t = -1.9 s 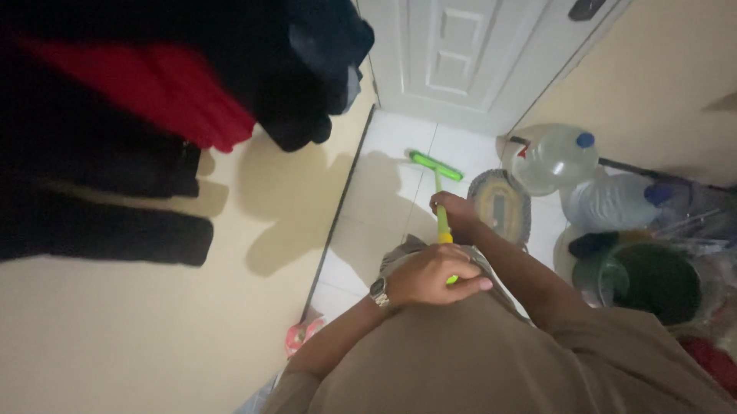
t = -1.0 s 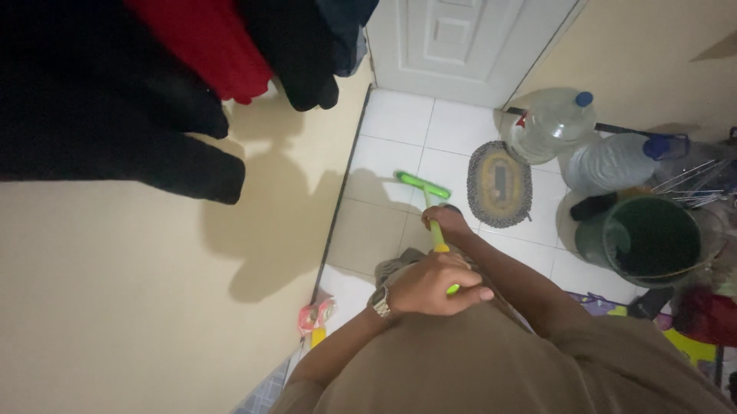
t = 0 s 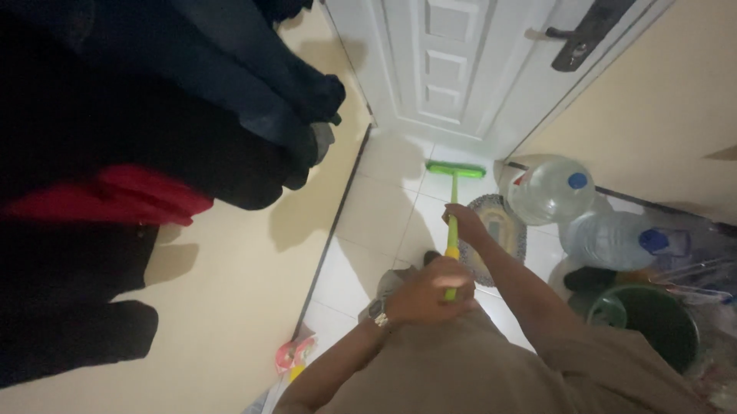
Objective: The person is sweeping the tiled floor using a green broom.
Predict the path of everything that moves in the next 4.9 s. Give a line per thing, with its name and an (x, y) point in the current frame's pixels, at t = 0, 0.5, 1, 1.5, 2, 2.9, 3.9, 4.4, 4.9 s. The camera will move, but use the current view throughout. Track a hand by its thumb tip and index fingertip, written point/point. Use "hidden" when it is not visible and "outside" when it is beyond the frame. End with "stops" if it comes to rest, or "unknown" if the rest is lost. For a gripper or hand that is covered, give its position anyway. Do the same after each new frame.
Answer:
green broom: (454, 227) (458, 220) (459, 217) (456, 220) (446, 235) (381, 306) (434, 249) (445, 232) (430, 264)
left hand: (475, 307)/(464, 301) (448, 288)/(482, 264) (462, 266)/(472, 269) (451, 261)/(468, 258) (449, 328)/(458, 291) (363, 408)/(367, 392) (443, 351)/(430, 337) (476, 329)/(446, 315) (448, 390)/(417, 355)
right hand: (446, 219)/(447, 216) (449, 217)/(450, 217) (450, 213)/(452, 213) (450, 212)/(447, 202) (442, 215)/(442, 217) (392, 276)/(393, 279) (432, 232)/(434, 228) (430, 223)/(438, 218) (425, 246)/(426, 243)

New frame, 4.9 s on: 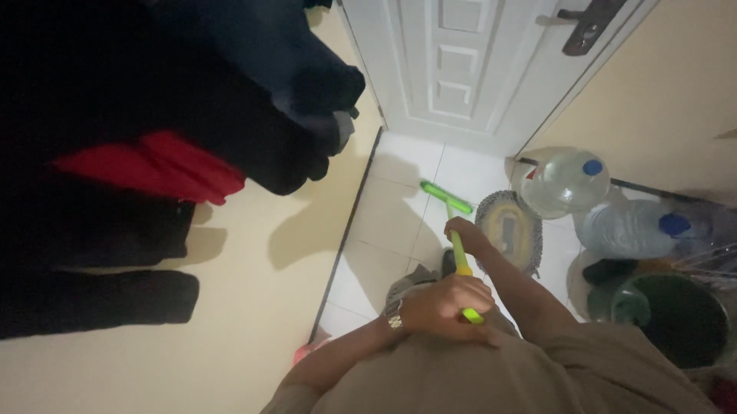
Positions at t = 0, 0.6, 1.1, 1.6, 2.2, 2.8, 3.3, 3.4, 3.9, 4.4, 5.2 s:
green broom: (457, 244) (402, 322) (393, 352) (433, 302) (482, 218) (468, 217) (419, 267) (411, 279) (397, 312) (400, 276) (470, 194)
left hand: (493, 344)/(458, 317) outside outside outside (517, 334)/(487, 324) (503, 327)/(473, 312) (414, 409)/(394, 384) outside/(384, 402) outside (417, 357)/(419, 350) (518, 268)/(480, 262)
right hand: (447, 235)/(447, 232) (411, 300)/(408, 295) (404, 326)/(402, 320) (434, 277)/(449, 270) (467, 199)/(472, 210) (457, 201)/(458, 192) (420, 238)/(424, 229) (415, 248)/(420, 238) (404, 279)/(410, 268) (414, 282)/(408, 243) (454, 182)/(459, 176)

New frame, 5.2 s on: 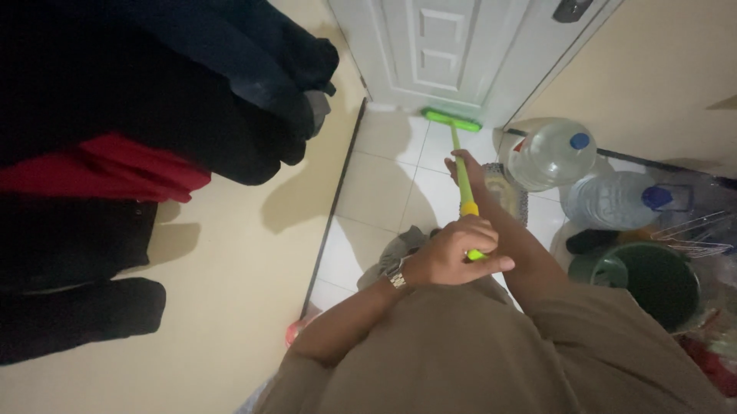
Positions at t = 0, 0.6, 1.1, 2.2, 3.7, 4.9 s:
green broom: (463, 179) (415, 243) (389, 320) outside outside outside
left hand: (511, 267)/(472, 260) (424, 356)/(403, 347) outside outside outside outside
right hand: (446, 161)/(451, 155) (413, 214)/(419, 207) (394, 275)/(400, 269) (415, 371)/(419, 365) outside (422, 355)/(426, 349)

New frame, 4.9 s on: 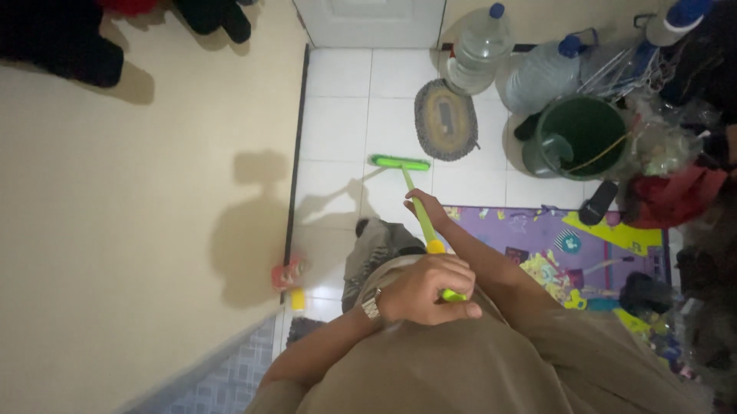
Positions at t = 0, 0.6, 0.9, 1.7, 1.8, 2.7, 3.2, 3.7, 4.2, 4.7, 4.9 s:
green broom: (421, 216) (419, 144) (401, 94) (403, 12) (408, 5) outside (308, 7) (296, 39) (308, 66) (324, 128) (329, 146)
left hand: (481, 315)/(449, 300) (460, 187)/(429, 183) (425, 119)/(398, 114) outside outside outside (301, 1)/(285, 15) (274, 31)/(270, 49) (317, 78)/(300, 88) (352, 156)/(327, 163) (361, 183)/(336, 189)
right hand: (404, 203)/(407, 197) (404, 148)/(408, 142) (392, 110)/(396, 106) (397, 49)/(401, 45) (400, 47)/(404, 42) (371, 13)/(374, 11) (314, 32)/(319, 31) (309, 63)/(313, 59) (313, 85)/(317, 79) (323, 138)/(324, 133) (326, 154)/(327, 150)

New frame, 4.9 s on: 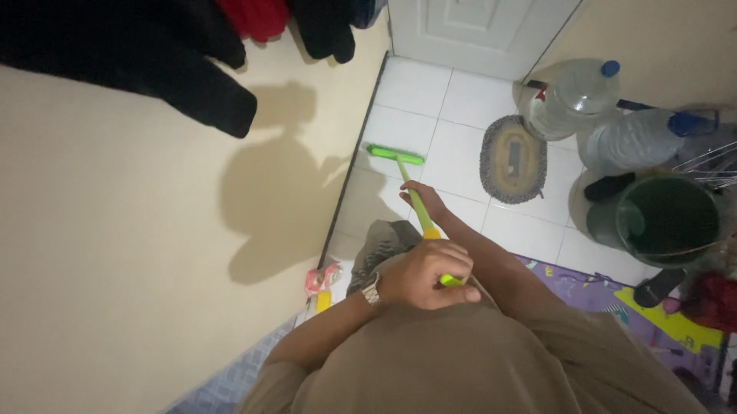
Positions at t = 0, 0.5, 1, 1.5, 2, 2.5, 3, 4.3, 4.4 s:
green broom: (419, 207) (405, 241) (373, 300) (364, 346) (381, 376) outside outside (468, 313) (470, 303)
left hand: (476, 298)/(442, 289) (457, 359)/(419, 335) outside outside outside outside outside outside outside
right hand: (400, 195)/(402, 190) (391, 220)/(393, 215) (370, 269)/(373, 262) (364, 310)/(366, 304) (381, 329)/(381, 323) (429, 365)/(428, 358) (448, 370)/(450, 362) (447, 272)/(451, 265) (448, 266)/(452, 260)

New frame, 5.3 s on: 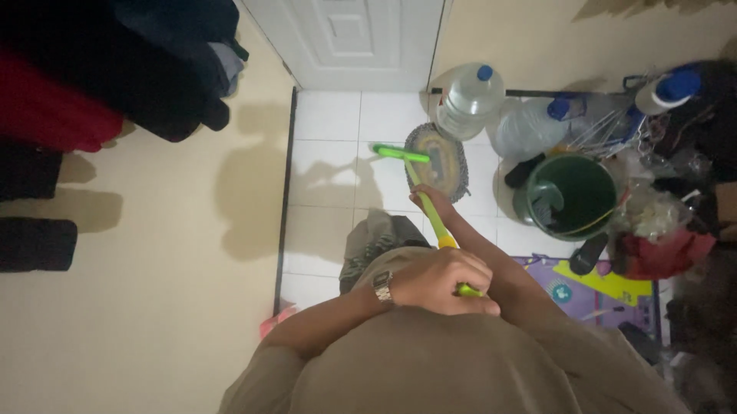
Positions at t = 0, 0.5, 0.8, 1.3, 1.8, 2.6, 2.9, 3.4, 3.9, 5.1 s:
green broom: (432, 214) (425, 155) (406, 111) (390, 71) (389, 19) outside outside (335, 44) (299, 65) (313, 119)
left hand: (496, 314)/(461, 294) (478, 213)/(446, 207) (440, 131)/(418, 136) (405, 67)/(390, 76) (421, 13)/(408, 35) outside/(432, 2) outside (346, 16)/(322, 27) (289, 57)/(277, 73) (336, 122)/(320, 136)
right hand: (410, 198)/(411, 192) (409, 157)/(409, 151) (400, 127)/(399, 123) (387, 96)/(388, 95) (386, 62)/(392, 50) outside (380, 9)/outside (336, 78)/(338, 76) (307, 91)/(311, 87) (314, 136)/(316, 133)

